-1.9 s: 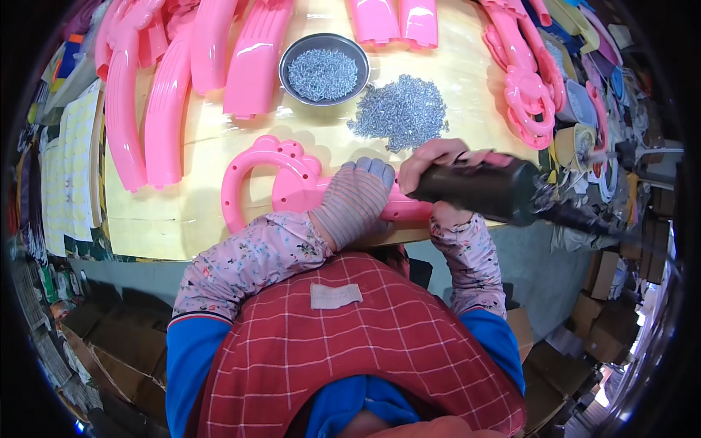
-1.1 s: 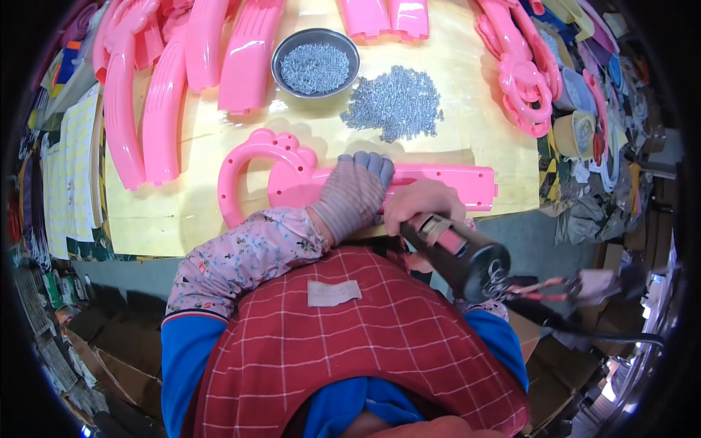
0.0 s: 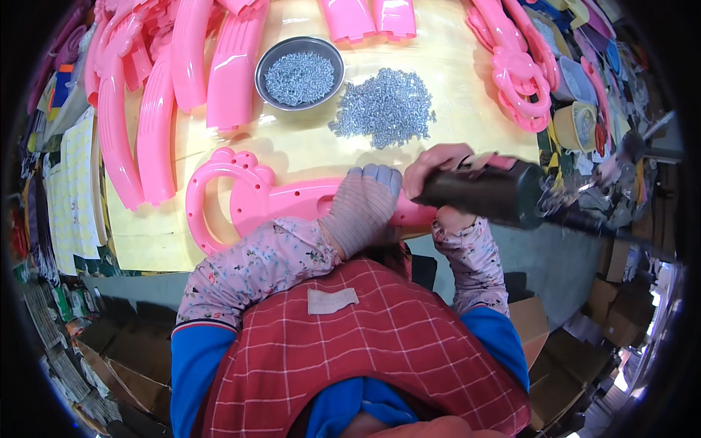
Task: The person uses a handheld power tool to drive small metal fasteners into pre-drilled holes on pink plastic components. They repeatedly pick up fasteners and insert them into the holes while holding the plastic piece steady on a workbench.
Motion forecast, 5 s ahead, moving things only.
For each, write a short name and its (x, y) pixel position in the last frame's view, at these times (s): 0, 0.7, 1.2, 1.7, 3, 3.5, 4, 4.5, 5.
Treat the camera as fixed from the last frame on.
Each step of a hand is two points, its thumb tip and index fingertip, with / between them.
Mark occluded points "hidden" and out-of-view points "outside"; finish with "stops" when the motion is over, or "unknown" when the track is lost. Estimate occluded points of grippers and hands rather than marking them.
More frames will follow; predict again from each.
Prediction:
black electric screwdriver: (476, 191) (522, 232) (519, 183) (519, 241) (519, 115) stops
assembled pink plastic part with ring handle: (307, 204) (291, 201) (257, 202) (253, 195) outside outside outside outside hidden
pink ring-handled shell with screw holes: (508, 46) (508, 46) (508, 46) (508, 46) (508, 46) (500, 37) (514, 52) (416, 93) (350, 233)
pink ring-handled ribbed shell half: hidden hidden hidden hidden hidden hidden hidden (371, 36) (364, 198)
left hand: (399, 229)/(389, 187) (388, 230)/(403, 172) (364, 230)/(381, 170) (329, 227)/(345, 167) (273, 207)/(271, 185) (287, 205)/(293, 189) (400, 126)/(434, 158) (244, 165)/(262, 137) (257, 194)/(275, 173)
right hand: (419, 218)/(419, 157) (508, 277)/(493, 194) (498, 209)/(479, 141) (493, 263)/(466, 211) outside (488, 93)/(501, 84) (463, 89)/(504, 64) (335, 289)/(338, 290) (366, 265)/(361, 196)

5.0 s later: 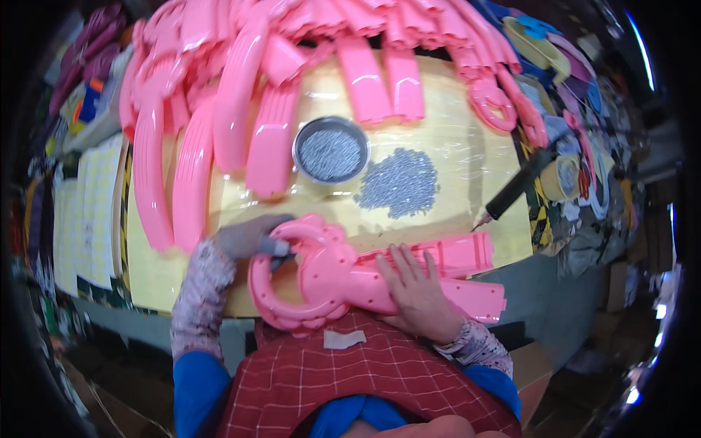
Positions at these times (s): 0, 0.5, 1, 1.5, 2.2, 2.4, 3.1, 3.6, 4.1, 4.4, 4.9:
pink ring-handled shell with screw holes: (372, 289) (381, 269) (390, 268) (364, 292) (395, 288) (399, 284) (411, 283) stops
pink ring-handled ribbed shell half: (383, 261) (350, 229) (391, 275) (365, 281) hidden hidden hidden hidden hidden hidden hidden
left hand: (292, 253)/(304, 236) (284, 226)/(304, 223) (310, 236)/(315, 233) (337, 313)/(335, 288) (360, 268)/(351, 233) (359, 309)/(365, 269) (357, 294)/(372, 274) (366, 304)/(375, 269) stops
right hand: (382, 318)/(381, 259) (401, 293)/(412, 249) (409, 286)/(415, 245) (390, 299)/(375, 272) (359, 231)/(372, 204) (360, 230)/(371, 207) (441, 196)/(441, 190) (442, 201)/(442, 195) (402, 233)/(399, 225) stops

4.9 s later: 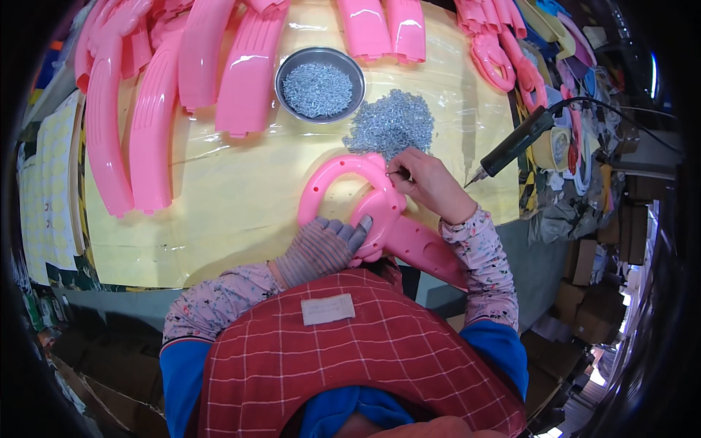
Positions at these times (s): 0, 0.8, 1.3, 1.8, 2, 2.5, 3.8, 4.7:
pink ring-handled shell with screw holes: (405, 235) (402, 236) (402, 229) (399, 220) (400, 214) (403, 215) (407, 264) (405, 259)
left hand: (356, 262)/(364, 221) (355, 262)/(363, 223) (352, 256)/(355, 217) (353, 257)/(355, 203) (354, 257)/(356, 200) (355, 264)/(355, 199) (350, 253)/(374, 236) (363, 252)/(376, 233)
right hand: (395, 180)/(396, 172) (397, 197)/(396, 184) (439, 161)/(438, 154) (429, 157)/(431, 152) (430, 157)/(432, 151) (353, 249)/(357, 246) (433, 129)/(433, 129) (380, 180)/(381, 172)

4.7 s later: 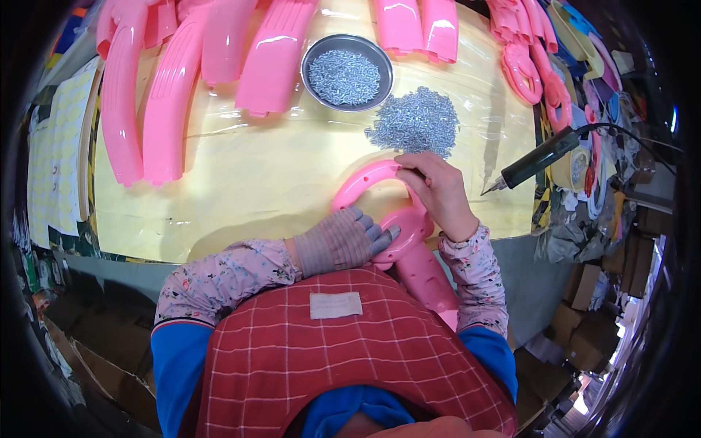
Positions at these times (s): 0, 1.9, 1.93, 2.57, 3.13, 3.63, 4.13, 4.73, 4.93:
black electric screwdriver: (538, 159) (538, 159) (538, 159) (538, 159) (537, 161) (515, 174) (505, 185) (485, 183) (476, 200)
left hand: (373, 248)/(387, 230) (379, 255)/(389, 238) (380, 255)/(392, 239) (366, 250)/(391, 241) (360, 249)/(393, 243) (368, 253)/(398, 244) stops
right hand: (399, 178)/(401, 169) (398, 218)/(389, 203) (402, 223)/(394, 208) (453, 189)/(464, 164) (530, 157)/(535, 139) (514, 189)/(501, 131) (493, 206)/(471, 143) (473, 221)/(449, 138) (445, 231)/(430, 155)

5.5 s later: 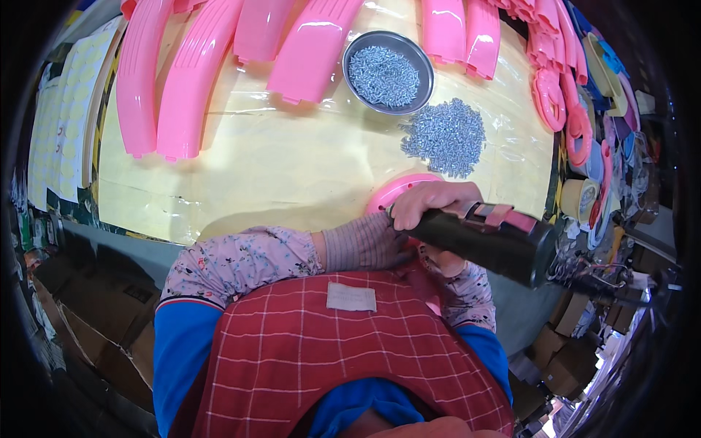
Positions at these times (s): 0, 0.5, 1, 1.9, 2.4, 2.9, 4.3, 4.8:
black electric screwdriver: (480, 237) (476, 241) (524, 260) (507, 276) (489, 282) (555, 165) (557, 189) (557, 189)
pink ring-handled shell with screw holes: (416, 274) (416, 279) (426, 274) (425, 277) (424, 277) (438, 255) (400, 195) (400, 195)
handful of small silver screws: hidden hidden hidden hidden hidden hidden (366, 180) (350, 204)
left hand: (407, 251)/(420, 244) (410, 244)/(425, 229) (393, 252)/(408, 244) (391, 252)/(410, 245) (391, 253)/(405, 247) (389, 251)/(410, 230) (348, 149)/(386, 159) (329, 175)/(374, 191)
right hand: (449, 275)/(433, 196) (434, 272)/(423, 194) (501, 295)/(488, 201) (488, 305)/(490, 228) (461, 301)/(457, 239) (554, 153)/(549, 140) (383, 187)/(380, 172) (397, 181)/(392, 170)

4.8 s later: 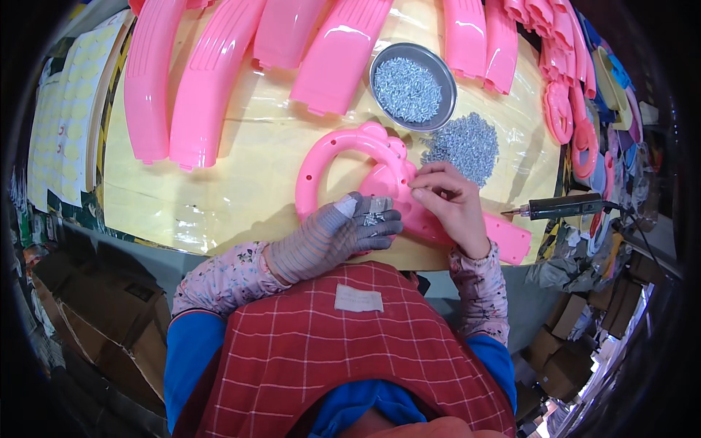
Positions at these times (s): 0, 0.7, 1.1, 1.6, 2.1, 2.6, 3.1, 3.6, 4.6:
handful of small silver screws: (371, 219) (364, 255) (398, 247) (410, 232) (405, 248) (445, 237) (432, 256) (472, 245) (463, 258)
left hand: (354, 191)/(394, 205) (348, 230)/(385, 237) (392, 220)/(427, 229) (400, 202)/(426, 219) (400, 219)/(423, 234) (448, 209)/(456, 229) (438, 232)/(447, 250) (482, 225)/(482, 240) (471, 236)/(474, 253)
right hand: (416, 195)/(411, 184) (397, 228)/(400, 221) (406, 245)/(410, 235) (428, 222)/(430, 211) (421, 230)/(426, 221) (468, 224)/(473, 218) (451, 244)/(456, 237) (489, 241)/(495, 239) (478, 248)/(489, 245)

